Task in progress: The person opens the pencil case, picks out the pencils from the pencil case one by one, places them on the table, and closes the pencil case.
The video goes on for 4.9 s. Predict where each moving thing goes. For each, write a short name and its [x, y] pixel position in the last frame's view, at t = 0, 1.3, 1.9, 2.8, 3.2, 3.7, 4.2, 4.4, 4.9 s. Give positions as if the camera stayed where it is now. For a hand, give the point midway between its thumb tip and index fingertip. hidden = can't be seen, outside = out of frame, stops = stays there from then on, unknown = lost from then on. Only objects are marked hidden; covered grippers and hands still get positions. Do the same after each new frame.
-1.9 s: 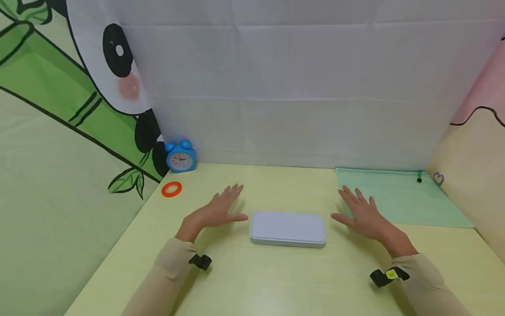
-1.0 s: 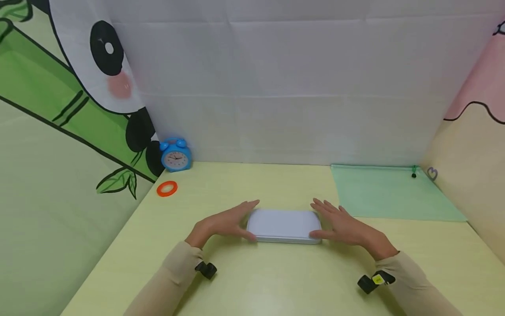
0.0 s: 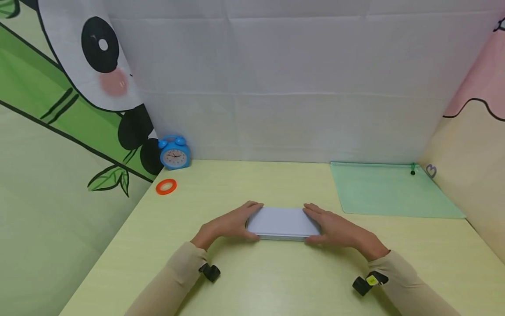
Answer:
pale lavender pencil case: [283, 224] [281, 228] [283, 219] [285, 214] stops
right hand: [297, 224] [295, 222] [304, 201] [309, 208] [309, 208] [309, 208] [313, 202] [309, 203] [297, 209]

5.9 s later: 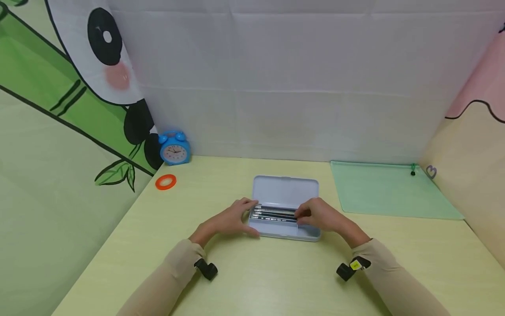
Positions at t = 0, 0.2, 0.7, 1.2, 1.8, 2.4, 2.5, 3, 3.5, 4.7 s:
black pencil with white eraser: [280, 218] [280, 220] [279, 213] [285, 204] [310, 208] [348, 221] [351, 222] [351, 220] [352, 222] [362, 228]
right hand: [288, 220] [289, 221] [290, 220] [296, 211] [317, 215] [355, 225] [358, 226] [359, 220] [358, 220] [295, 214]

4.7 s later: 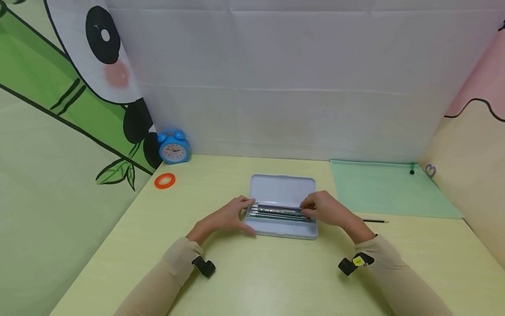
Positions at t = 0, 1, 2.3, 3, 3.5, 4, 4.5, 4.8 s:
green pencil with white eraser: hidden [279, 211] [281, 209] [291, 207] [312, 200] [329, 212] [352, 225] [354, 228]
right hand: [295, 211] [285, 213] [288, 212] [303, 212] [316, 204] [333, 217] [358, 227] [360, 229]

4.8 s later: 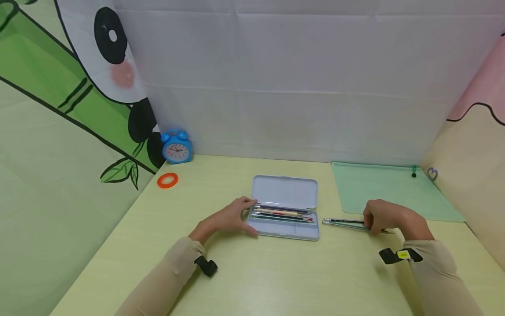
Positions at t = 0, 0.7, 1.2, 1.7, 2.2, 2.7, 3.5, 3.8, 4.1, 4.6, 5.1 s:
black pencil with white eraser: hidden hidden hidden hidden hidden hidden [279, 209] [279, 211] [285, 209] [286, 208] [293, 206]
right hand: [362, 230] [364, 227] [358, 225] [329, 215] [292, 215] [278, 217] [282, 217] [283, 217] [288, 212] [285, 214] [292, 211]

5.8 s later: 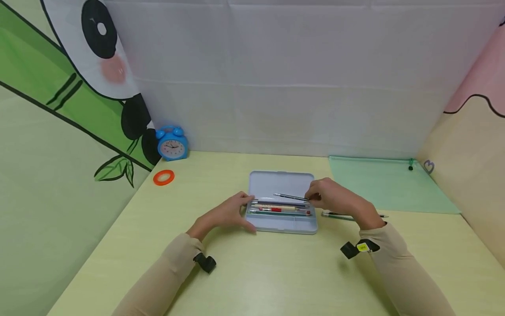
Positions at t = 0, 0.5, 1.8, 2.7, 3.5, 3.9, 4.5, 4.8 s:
black pencil with white eraser: [302, 198] [321, 203] [355, 216] [353, 214] [354, 216] [358, 214] stops
right hand: [300, 203] [316, 206] [351, 216] [352, 217] [348, 216] [331, 211] [290, 209] [282, 215]

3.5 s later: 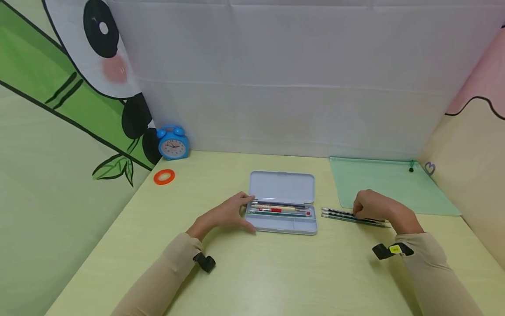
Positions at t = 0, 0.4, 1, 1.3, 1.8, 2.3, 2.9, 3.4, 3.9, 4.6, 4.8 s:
green pencil with white eraser: [281, 214] [281, 214] [281, 214] [281, 214] [281, 214] [281, 212] [280, 214] [280, 214] [281, 209] [289, 198] [298, 193]
right hand: [349, 217] [332, 211] [290, 209] [282, 215] [278, 214] [281, 212] [281, 215] [281, 216] [284, 214] [293, 201] [300, 197]

